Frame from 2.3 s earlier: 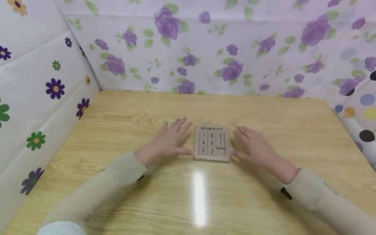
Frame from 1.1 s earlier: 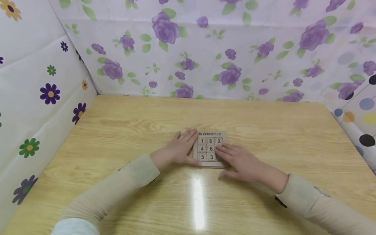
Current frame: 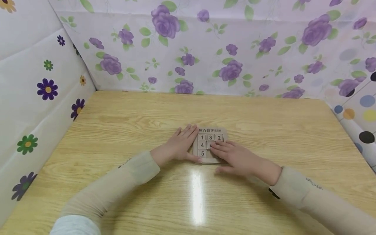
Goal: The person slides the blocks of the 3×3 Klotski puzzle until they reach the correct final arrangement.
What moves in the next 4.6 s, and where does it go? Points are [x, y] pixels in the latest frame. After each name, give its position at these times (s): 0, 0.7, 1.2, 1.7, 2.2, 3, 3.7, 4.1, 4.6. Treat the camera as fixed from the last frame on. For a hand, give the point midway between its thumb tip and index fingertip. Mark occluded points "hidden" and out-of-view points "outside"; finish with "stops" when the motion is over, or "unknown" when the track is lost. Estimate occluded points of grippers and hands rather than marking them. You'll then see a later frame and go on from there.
wooden tile number 2: [219, 138] [219, 138] [219, 138] [219, 138] [219, 138] [214, 138] [210, 137] stops
wooden tile number 6: [210, 146] [211, 146] [210, 147] [211, 154] stops
wooden tile number 7: [219, 146] [219, 146] [219, 146] [219, 146] [219, 146] [219, 146] [219, 146] [219, 137] [218, 137]
right hand: [210, 158] [213, 162] [210, 157] [211, 158] [210, 153] [213, 148] [219, 157] [218, 151] [219, 162]

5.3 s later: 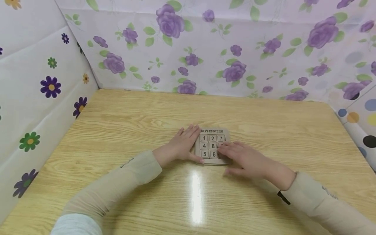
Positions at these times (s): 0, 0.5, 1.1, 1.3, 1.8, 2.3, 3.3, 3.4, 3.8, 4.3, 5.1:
wooden tile number 3: [222, 146] [222, 146] [222, 146] [222, 146] [222, 146] [222, 146] [213, 146] stops
wooden tile number 6: [214, 154] [219, 155] hidden hidden hidden [223, 155] stops
wooden tile number 7: [221, 138] [221, 138] [221, 138] [221, 138] [221, 138] [221, 138] [221, 139] [221, 140] [222, 147] stops
wooden tile number 8: [213, 146] [213, 146] [213, 146] [213, 147] [214, 151] [214, 155] stops

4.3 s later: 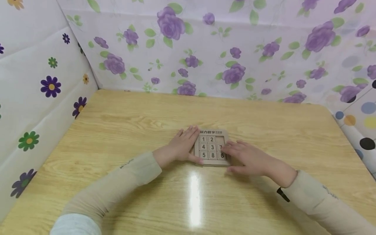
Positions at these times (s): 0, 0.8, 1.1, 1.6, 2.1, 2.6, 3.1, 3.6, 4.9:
wooden tile number 1: [203, 139] [203, 139] [203, 139] [203, 139] [203, 139] [203, 139] [203, 139] [203, 140] [204, 147]
wooden tile number 2: [212, 140] [212, 140] [212, 140] [212, 140] [212, 140] [212, 140] [212, 140] hidden [204, 140]
wooden tile number 3: [212, 147] [212, 147] [212, 147] [211, 147] [221, 148] hidden hidden hidden hidden
wooden tile number 4: [203, 147] [203, 147] [203, 147] [203, 147] [203, 147] [203, 147] [212, 147] hidden hidden
wooden tile number 7: [221, 148] [220, 147] [220, 147] [220, 140] [220, 140] [220, 140] [220, 140] hidden hidden
right hand: [221, 157] [211, 158] [216, 157] [211, 157] [218, 159] [204, 159] [212, 157] [202, 152] [203, 152]

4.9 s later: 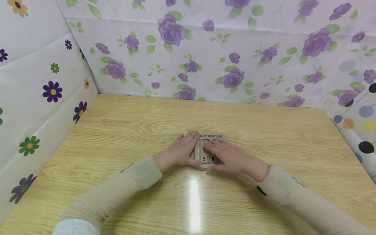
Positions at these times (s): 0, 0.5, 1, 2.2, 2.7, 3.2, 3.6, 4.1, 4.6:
wooden tile number 3: hidden [221, 151] [221, 151] [221, 151] [220, 150] [219, 144] stops
wooden tile number 7: hidden hidden [220, 144] [212, 143] stops
right hand: [203, 155] [211, 154] [219, 154] [220, 159] [218, 160] [213, 153] [210, 154] [216, 157] [212, 157]

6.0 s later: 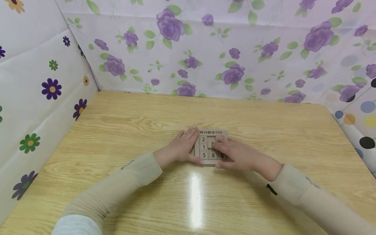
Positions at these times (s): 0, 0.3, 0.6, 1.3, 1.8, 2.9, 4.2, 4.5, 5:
wooden tile number 1: [204, 147] [204, 147] [204, 147] [204, 147] [203, 147] [204, 139] stops
wooden tile number 2: [203, 139] [203, 139] [203, 139] [212, 140] stops
wooden tile number 7: [212, 144] [212, 147] [212, 148] [212, 148] hidden [212, 147] [204, 147] stops
wooden tile number 8: [213, 155] [213, 155] [213, 155] [213, 155] [213, 155] [213, 155] [213, 151] [213, 147] [213, 147]
right hand: [211, 153] [212, 157] [207, 149] [210, 149] [203, 158] [212, 157] [214, 162] [213, 159] [220, 162]

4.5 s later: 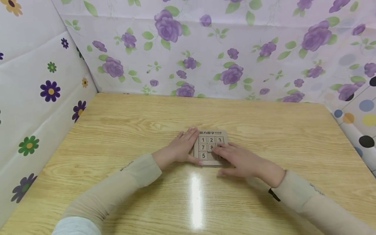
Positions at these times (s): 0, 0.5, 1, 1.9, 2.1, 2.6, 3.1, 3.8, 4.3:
wooden tile number 4: hidden [220, 147] [220, 147] [221, 156] [221, 156] [221, 156] [221, 156] [221, 156] hidden
wooden tile number 6: hidden [220, 156] [213, 156] [212, 156] [212, 156] [212, 156] [212, 156] [212, 156] hidden
wooden tile number 7: [203, 148] [203, 148] [203, 148] [203, 148] [203, 148] [203, 148] [203, 148] [211, 148] [211, 147]
right hand: [212, 159] [219, 163] [214, 161] [219, 160] [214, 156] [216, 156] [211, 154] [216, 154] [213, 160]

